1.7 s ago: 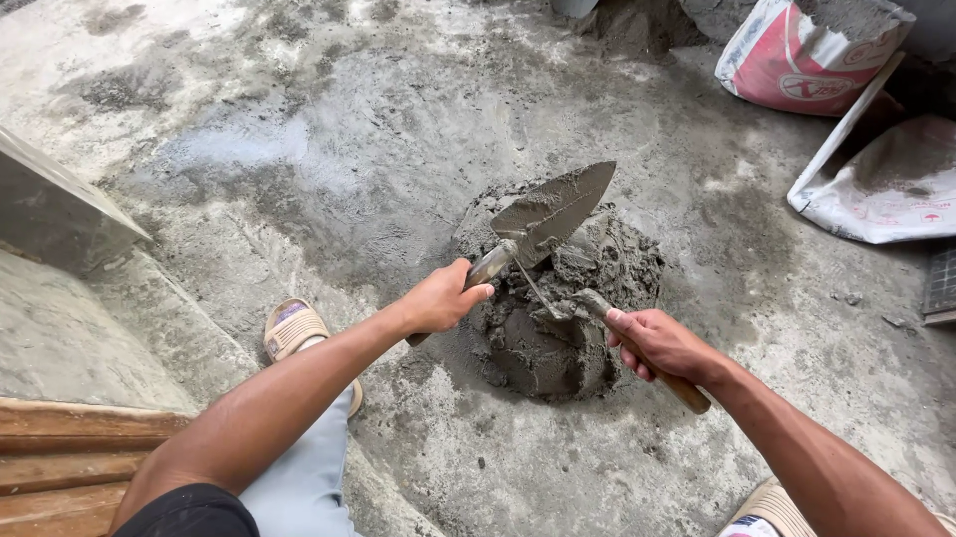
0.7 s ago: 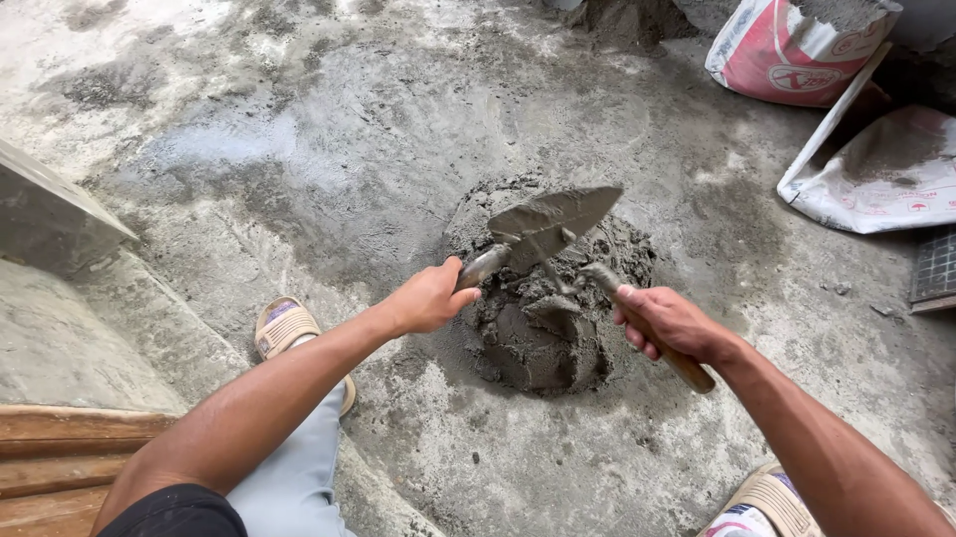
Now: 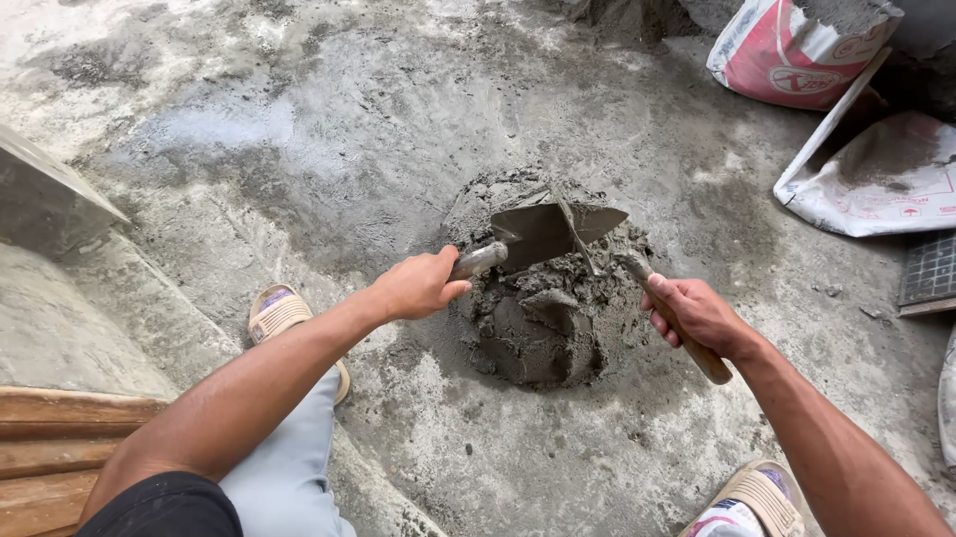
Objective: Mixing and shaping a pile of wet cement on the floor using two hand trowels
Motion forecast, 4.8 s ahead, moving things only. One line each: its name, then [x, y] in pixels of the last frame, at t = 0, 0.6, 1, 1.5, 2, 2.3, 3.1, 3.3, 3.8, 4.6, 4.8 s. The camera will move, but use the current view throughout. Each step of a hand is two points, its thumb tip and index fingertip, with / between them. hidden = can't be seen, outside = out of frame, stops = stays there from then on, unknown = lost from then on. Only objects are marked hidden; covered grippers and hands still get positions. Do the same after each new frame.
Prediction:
large pointed trowel with dark handle: [523, 243] [521, 243] [518, 239] [518, 242] [502, 241] [500, 250] [485, 247] [497, 250] [491, 238] [504, 364] [495, 393]
small trowel with light wooden handle: [627, 263] [631, 269] [602, 272] [628, 253] [643, 254] [583, 269] [574, 259] [601, 248] [574, 274] [644, 372] [644, 406]
left hand: [467, 289]/[450, 273] [467, 289]/[449, 274] [469, 290]/[451, 275] [474, 292]/[451, 280] [434, 273]/[429, 245] [426, 269]/[430, 259] [421, 253]/[427, 257] [420, 255]/[426, 259] [427, 268]/[425, 255] [442, 373]/[428, 348] [443, 404]/[428, 380]
right hand: [652, 278]/[647, 311] [656, 285]/[649, 316] [624, 289]/[620, 320] [645, 268]/[632, 299] [650, 279]/[647, 295] [604, 296]/[603, 290] [592, 288]/[596, 283] [617, 279]/[621, 280] [593, 306]/[596, 296] [665, 391]/[676, 389] [654, 422]/[677, 421]

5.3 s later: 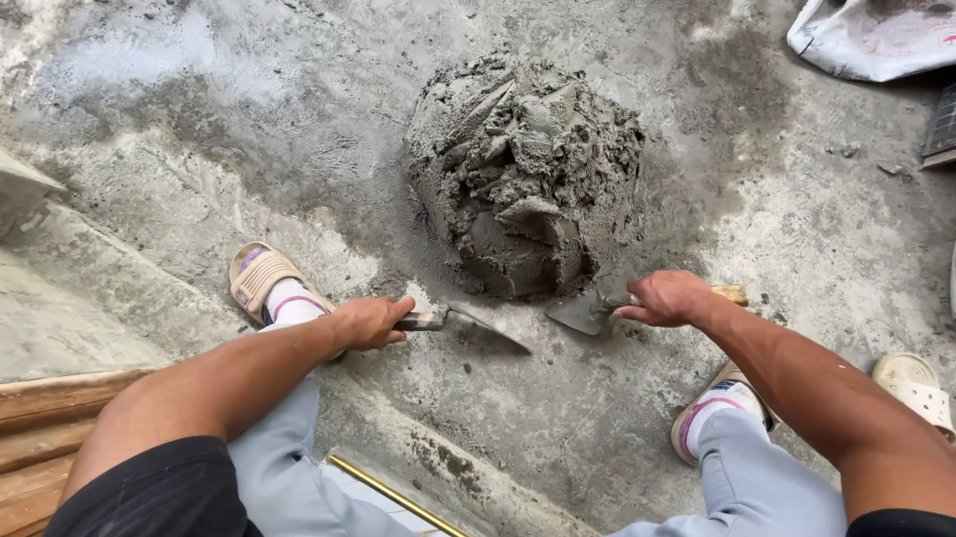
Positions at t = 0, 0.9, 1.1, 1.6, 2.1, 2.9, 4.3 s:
large pointed trowel with dark handle: [460, 319] [458, 331] [456, 321] [454, 305] [456, 293] [463, 212] [416, 132]
small trowel with light wooden handle: [615, 303] [604, 303] [602, 303] [598, 297] [601, 280] [626, 162] [687, 220]
left hand: [402, 336]/[401, 315] [407, 338]/[406, 319] [409, 314]/[414, 299] [411, 299]/[415, 282] [404, 290]/[403, 274] [395, 232]/[397, 208] [392, 179]/[390, 194]
right hand: [621, 314]/[642, 306] [628, 313]/[627, 299] [626, 311]/[627, 298] [620, 306]/[622, 296] [622, 290]/[622, 275] [650, 173]/[643, 199] [699, 256]/[696, 234]

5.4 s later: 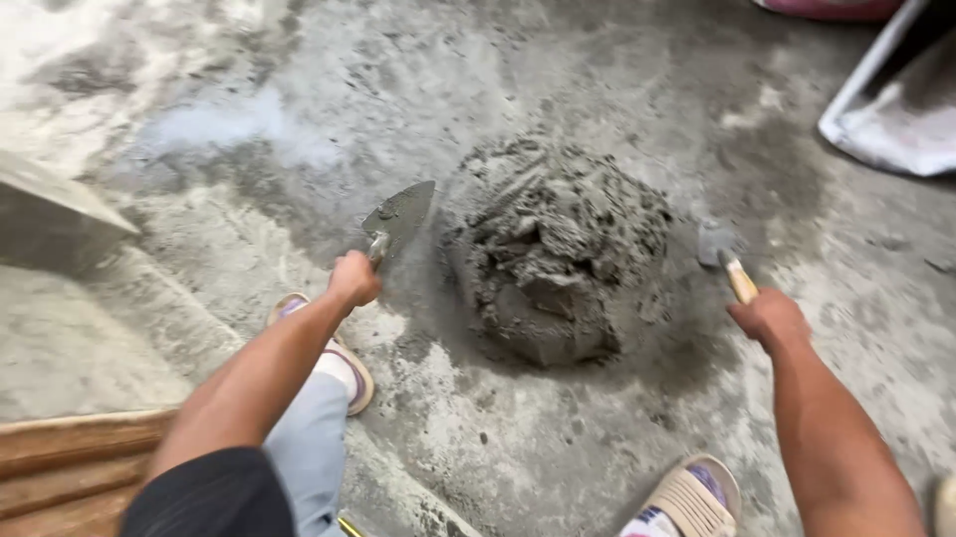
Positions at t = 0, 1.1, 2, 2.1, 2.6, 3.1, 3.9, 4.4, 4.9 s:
large pointed trowel with dark handle: [387, 231] [437, 196] [446, 242] [449, 237] [479, 214] [524, 176] [422, 307] [451, 319] [485, 328]
small trowel with light wooden handle: [727, 260] [703, 252] [703, 261] [705, 251] [630, 216] [663, 216] [627, 238] [622, 244] [606, 256]
left hand: [366, 280]/[362, 280] [425, 246]/[416, 238] [459, 313]/[445, 299] [467, 309]/[453, 298] [486, 301]/[469, 282] [511, 275]/[488, 245] [440, 332]/[444, 342] [460, 365]/[458, 373] [501, 397]/[495, 395]
right hand: [740, 312]/[748, 319] [707, 307]/[721, 304] [710, 329]/[726, 325] [711, 319]/[724, 320] [671, 284]/[681, 263] [683, 286]/[690, 277] [651, 296]/[655, 285] [645, 301]/[650, 287] [633, 312]/[639, 296]

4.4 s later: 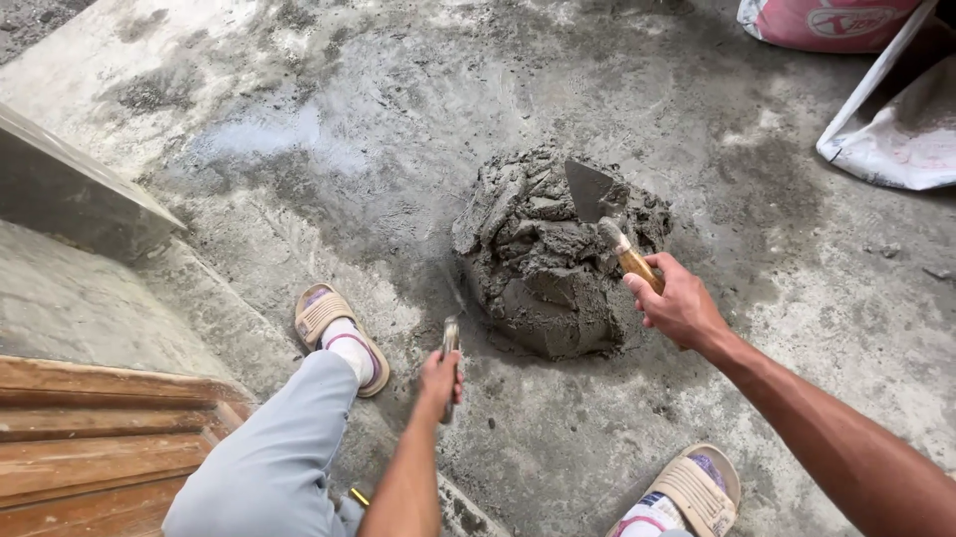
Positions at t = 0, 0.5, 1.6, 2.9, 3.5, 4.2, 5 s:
large pointed trowel with dark handle: [453, 309] [484, 318] [492, 324] [494, 332] [492, 331] [497, 330] [499, 328]
small trowel with light wooden handle: [609, 230] [594, 239] [508, 291] [491, 295] [461, 258] [458, 247] [444, 246]
left hand: [458, 352]/[457, 361] [496, 384]/[491, 382] [505, 385]/[495, 376] stops
right hand: [629, 281]/[635, 271] [617, 290]/[624, 278] [536, 330]/[529, 300] [518, 324]/[508, 297] [486, 273]/[474, 255] [482, 251]/[481, 258] [461, 251]/[472, 255]

